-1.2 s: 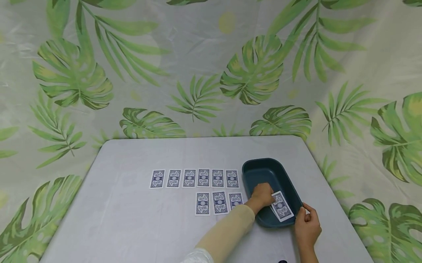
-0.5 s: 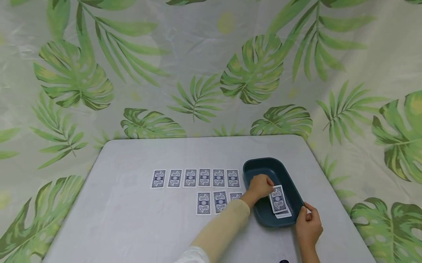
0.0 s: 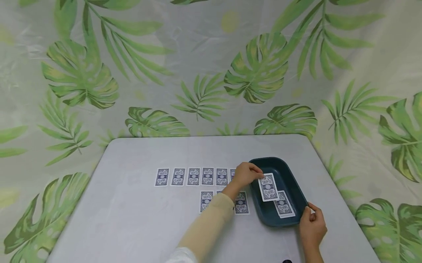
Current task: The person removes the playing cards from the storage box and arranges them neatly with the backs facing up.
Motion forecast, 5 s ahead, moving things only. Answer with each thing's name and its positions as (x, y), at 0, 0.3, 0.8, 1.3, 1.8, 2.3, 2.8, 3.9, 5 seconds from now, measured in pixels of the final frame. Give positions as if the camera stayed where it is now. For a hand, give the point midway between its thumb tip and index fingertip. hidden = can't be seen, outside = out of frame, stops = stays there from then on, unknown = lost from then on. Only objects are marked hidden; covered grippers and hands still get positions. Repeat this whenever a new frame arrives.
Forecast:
blue-backed playing card: (268, 187) (253, 183) (222, 183) (198, 191) (189, 198) stops
left hand: (265, 174) (250, 169) (220, 171) (195, 179) (187, 185) (189, 186) (191, 183) (246, 183) (279, 195)

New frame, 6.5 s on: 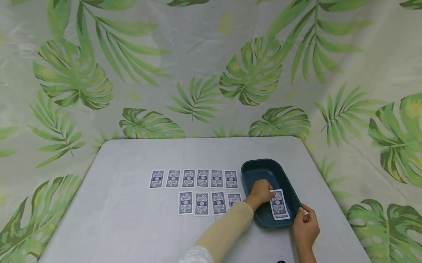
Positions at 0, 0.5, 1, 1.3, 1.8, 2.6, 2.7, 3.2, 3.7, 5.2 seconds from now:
blue-backed playing card: (278, 203) (271, 193) (248, 186) (230, 185) (205, 187) (172, 198) (171, 199) (169, 202) stops
left hand: (274, 192) (269, 181) (248, 170) (231, 169) (205, 171) (171, 185) (170, 186) (167, 189) (166, 188) (239, 174)

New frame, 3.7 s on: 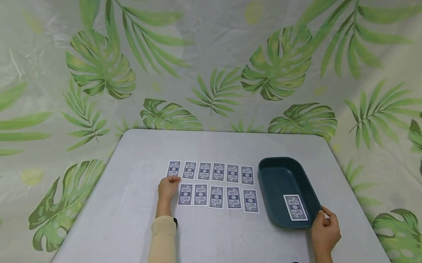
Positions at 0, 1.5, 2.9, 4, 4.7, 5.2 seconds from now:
blue-backed playing card: (295, 207) (295, 207) (298, 208) (302, 210) (292, 199) (271, 189)
left hand: (182, 180) (256, 172) (291, 201) (294, 197) (288, 185) (269, 173)

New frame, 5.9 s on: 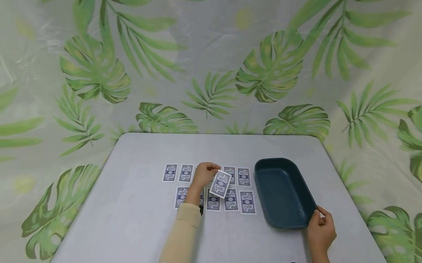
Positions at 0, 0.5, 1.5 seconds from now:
blue-backed playing card: (220, 184) (185, 187) hidden
left hand: (221, 168) (186, 172) unknown

